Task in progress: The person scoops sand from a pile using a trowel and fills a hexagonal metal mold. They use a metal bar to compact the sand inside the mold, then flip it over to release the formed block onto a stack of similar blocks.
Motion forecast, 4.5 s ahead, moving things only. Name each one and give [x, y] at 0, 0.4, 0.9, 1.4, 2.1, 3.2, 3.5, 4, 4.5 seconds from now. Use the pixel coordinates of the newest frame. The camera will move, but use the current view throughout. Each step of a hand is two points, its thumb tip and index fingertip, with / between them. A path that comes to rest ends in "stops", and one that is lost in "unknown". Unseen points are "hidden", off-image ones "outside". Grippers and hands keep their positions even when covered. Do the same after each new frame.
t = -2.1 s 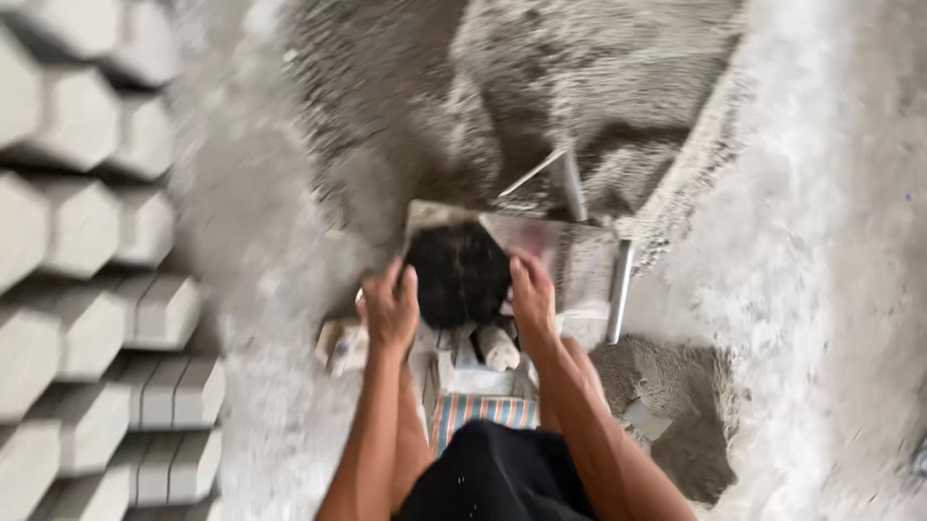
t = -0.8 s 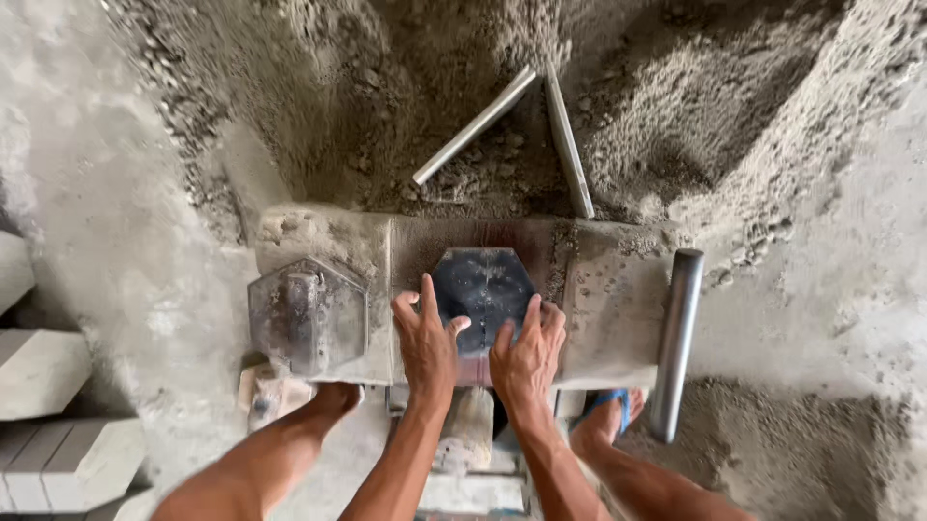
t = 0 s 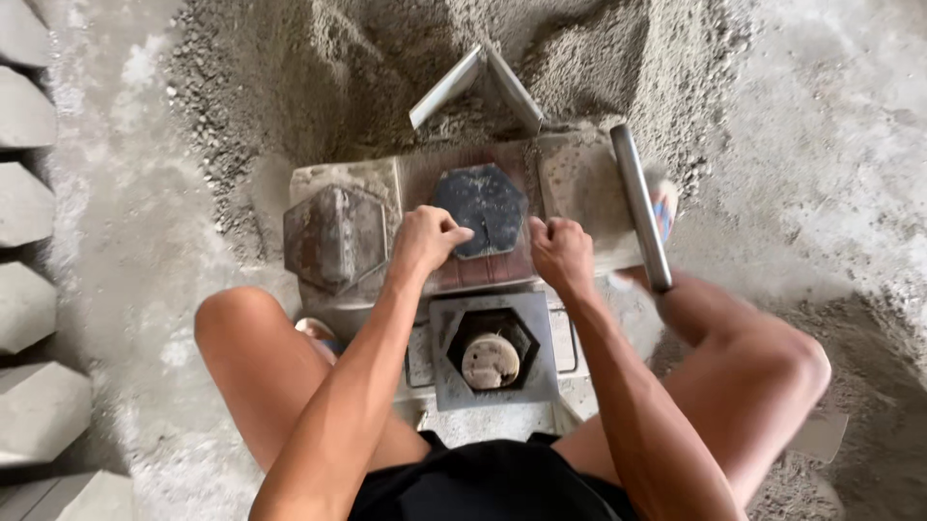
metal mold with hexagonal opening: [492, 349] [491, 350] [503, 348] [481, 196] [480, 205] stops
metal scraper blade: [446, 87] [446, 87] [446, 87] [446, 87] [458, 63] [440, 4] [408, 61] [420, 56] [421, 61]
metal scraper blade: [513, 88] [513, 88] [513, 88] [513, 88] [504, 70] [493, 11] [535, 60] [525, 90] [553, 76]
left hand: [473, 244]/[462, 249] [416, 335]/[410, 347] [400, 337]/[400, 350] [367, 190]/[358, 180] [459, 85]/[439, 68] [437, 22]/[434, 30] [404, 71]/[403, 87] [418, 67]/[422, 75] [419, 88]/[418, 78]
right hand: [530, 231]/[539, 255] [568, 319]/[574, 309] [599, 318]/[588, 329] [589, 157]/[576, 177] [508, 66]/[522, 53] [493, 1]/[495, 3] [524, 28]/[532, 46] [524, 74]/[523, 90] [545, 87]/[534, 93]

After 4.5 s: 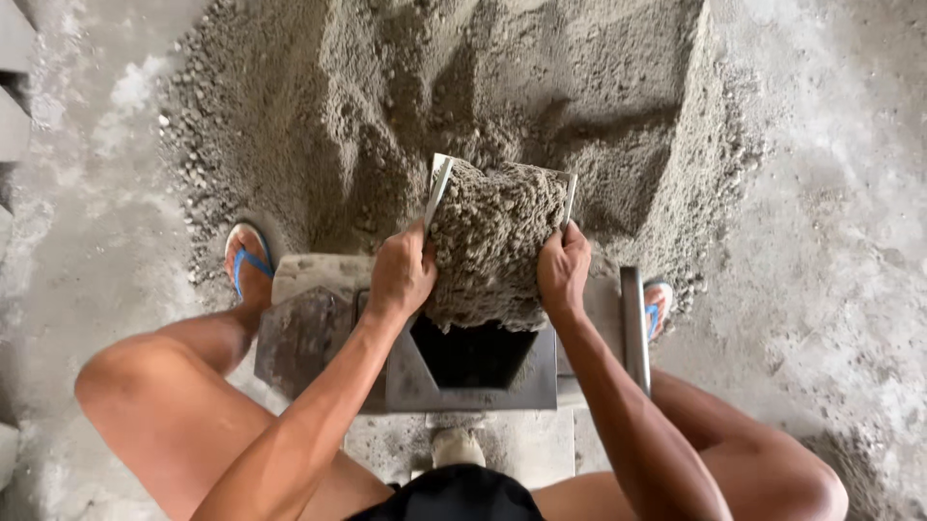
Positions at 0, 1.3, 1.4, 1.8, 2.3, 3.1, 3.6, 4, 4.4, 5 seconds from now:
metal scraper blade: [433, 205] [441, 262] [468, 267] [423, 167] [399, 160] [453, 285] [453, 263] [481, 247] [451, 153] [465, 202]
metal scraper blade: [568, 214] [504, 400] [506, 448] [524, 212] [470, 190] [497, 316] [518, 386] [502, 316] [507, 164] [537, 213]
left hand: [427, 249]/[427, 234] [409, 307]/[418, 291] [427, 307]/[440, 292] [411, 196]/[409, 192] [402, 170]/[398, 178] [425, 351]/[432, 316] [427, 318]/[437, 289] [440, 285]/[469, 266] [425, 196]/[429, 183] [268, 200]/[288, 195]
right hand: [559, 249]/[546, 249] [547, 391]/[522, 384] [519, 439]/[521, 445] [561, 236]/[564, 238] [484, 211]/[483, 219] [542, 324]/[495, 309] [570, 395]/[538, 381] [539, 341]/[548, 341] [538, 178]/[540, 183] [389, 198]/[420, 209]

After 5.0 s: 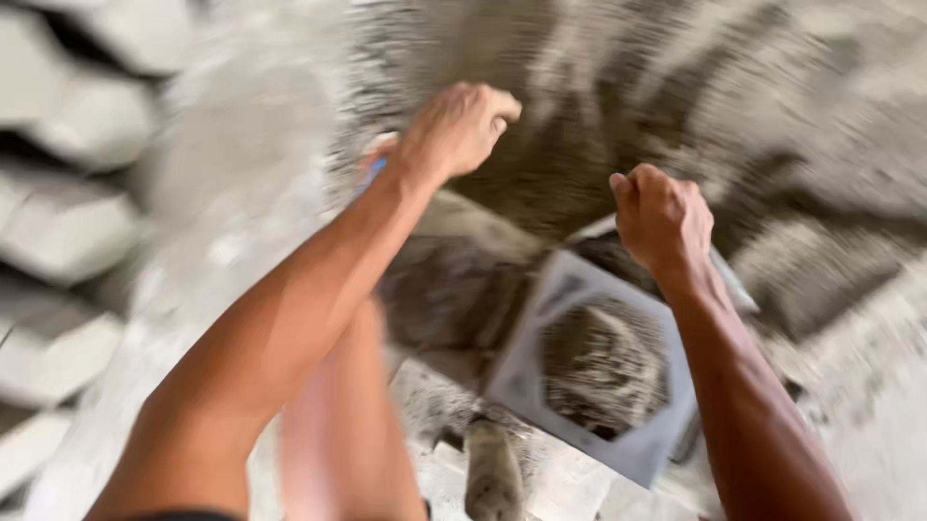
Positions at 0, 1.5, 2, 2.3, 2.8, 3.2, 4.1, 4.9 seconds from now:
round metal bar: hidden hidden [763, 467] [809, 487] [624, 465] [728, 468] [658, 463] [677, 444]
light brown hexagonal tamper: hidden [601, 372] [696, 402] [660, 381] [639, 385] [634, 380] [633, 381] [648, 388]
left hand: [495, 129]/[514, 132] [667, 421]/[655, 334] [727, 456]/[728, 391] [680, 424]/[700, 386] [585, 387]/[609, 340] [584, 387]/[600, 346] [590, 394]/[604, 349] [658, 440]/[671, 386]
right hand: [619, 187]/[643, 215] [780, 428]/[826, 417] [778, 460]/[803, 464] [873, 470]/[835, 478] [660, 478]/[636, 486] [723, 501]/[736, 507] [707, 489]/[674, 496] [750, 499]/[748, 489]

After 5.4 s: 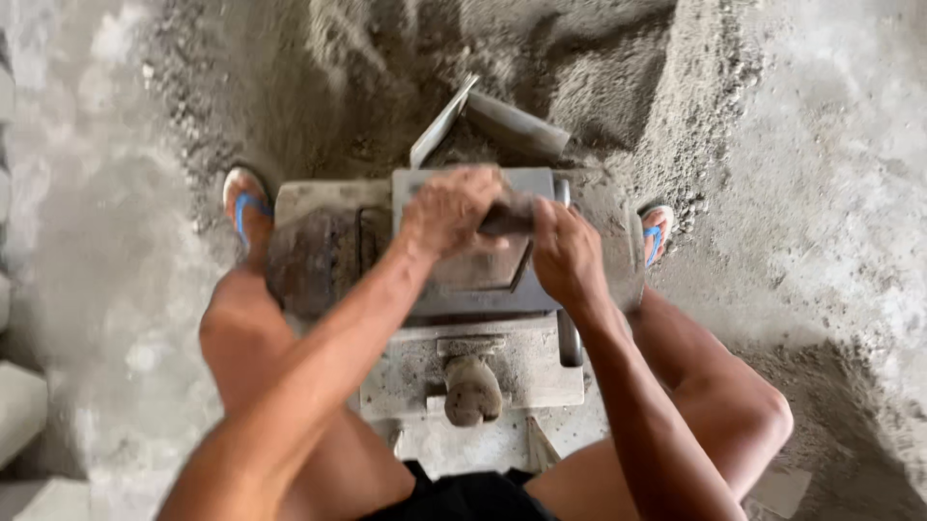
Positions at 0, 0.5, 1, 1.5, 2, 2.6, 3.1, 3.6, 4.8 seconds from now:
light brown hexagonal tamper: [475, 232] [80, 425] [240, 464] hidden hidden hidden hidden hidden hidden
flat rectangular trowel plate: [779, 492] hidden hidden hidden hidden hidden outside [652, 515] [584, 263]
left hand: [500, 256]/[488, 210] [34, 419]/[23, 403] [215, 438]/[191, 436] [430, 269]/[398, 225] [472, 230]/[476, 186] outside/[912, 425] [816, 520]/[799, 509] outside [453, 230]/[456, 203]
right hand: [540, 209]/[529, 216] [11, 435]/[16, 401] [170, 457]/[158, 420] [516, 284]/[553, 253] [492, 270]/[519, 229] [797, 420]/[800, 414] outside [654, 494]/[646, 505] [570, 291]/[587, 277]

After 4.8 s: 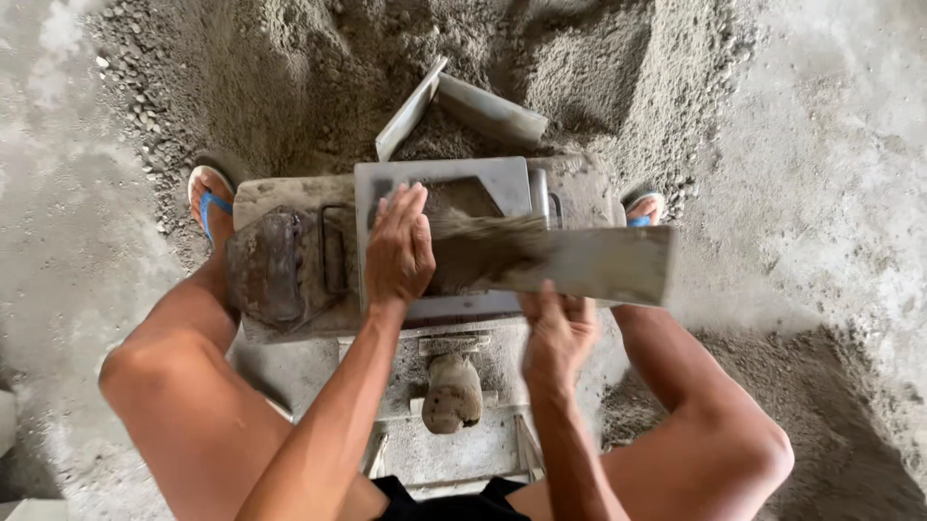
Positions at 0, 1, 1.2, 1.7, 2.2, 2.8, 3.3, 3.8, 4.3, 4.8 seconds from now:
dark hexagonal press plate with handle: [275, 266] [275, 266] [275, 266] [275, 266] [275, 266] [275, 266] [275, 266] [262, 279] [268, 204] [442, 233]
flat rectangular trowel plate: [558, 262] [420, 280] [458, 213] [556, 207] [671, 209] hidden hidden hidden hidden hidden
left hand: [422, 227]/[426, 198] [283, 234]/[300, 193] [373, 229]/[377, 195] [407, 231]/[413, 192] [514, 218]/[527, 199] [909, 487]/[884, 474] [487, 214]/[487, 206] [273, 279]/[235, 275] [274, 234]/[248, 191] [440, 255]/[440, 225]
right hand: [548, 289]/[566, 273] [436, 297]/[436, 261] [474, 228]/[489, 185] [562, 210]/[579, 194] [680, 243]/[711, 211] [801, 478]/[804, 471] [534, 246]/[527, 215] [249, 240]/[230, 246] [309, 218]/[279, 184] [473, 255]/[466, 221]

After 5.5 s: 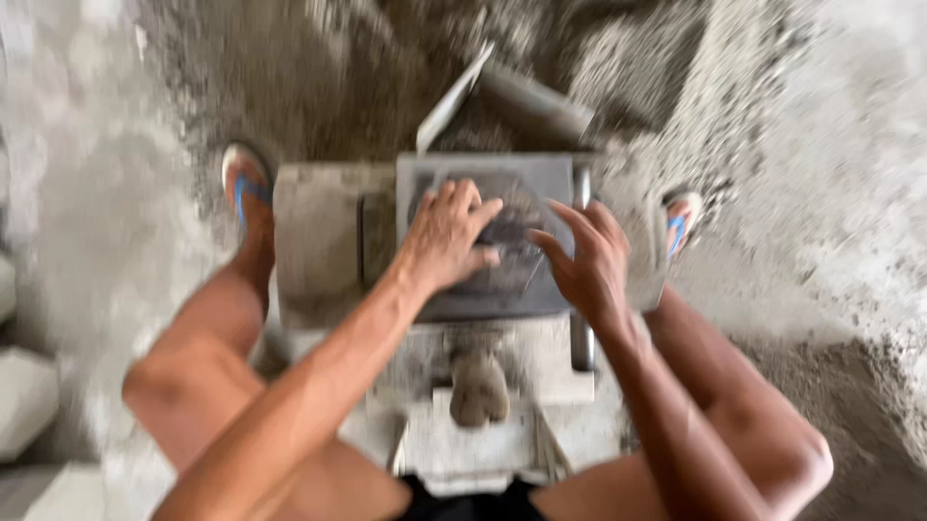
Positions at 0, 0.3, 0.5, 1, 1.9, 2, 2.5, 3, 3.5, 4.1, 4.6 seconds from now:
round metal bar: [582, 269] [576, 287] [583, 297] [515, 275] [495, 307] [498, 291] [509, 299] [526, 306] [502, 290] [505, 293] [503, 299]
dark hexagonal press plate with handle: [485, 236] [493, 237] [496, 232] [472, 245] [467, 256] [462, 252] [449, 250] [449, 250] [463, 245] [475, 233] [471, 246]
left hand: [497, 269]/[498, 218] [534, 268]/[523, 196] [535, 267]/[526, 193] [479, 318]/[439, 207] [471, 316]/[428, 216] [469, 323]/[427, 222] [357, 249]/[354, 204] [435, 285]/[399, 207] [466, 319]/[426, 215] stops
right hand: [535, 239]/[553, 211] [587, 315]/[596, 295] [609, 280]/[608, 267] [495, 255]/[498, 274] [480, 264]/[480, 304] [471, 258]/[476, 299] [494, 271]/[486, 308] [503, 276]/[496, 310] [474, 267]/[487, 297] [487, 277]/[495, 308] [484, 275]/[491, 305]

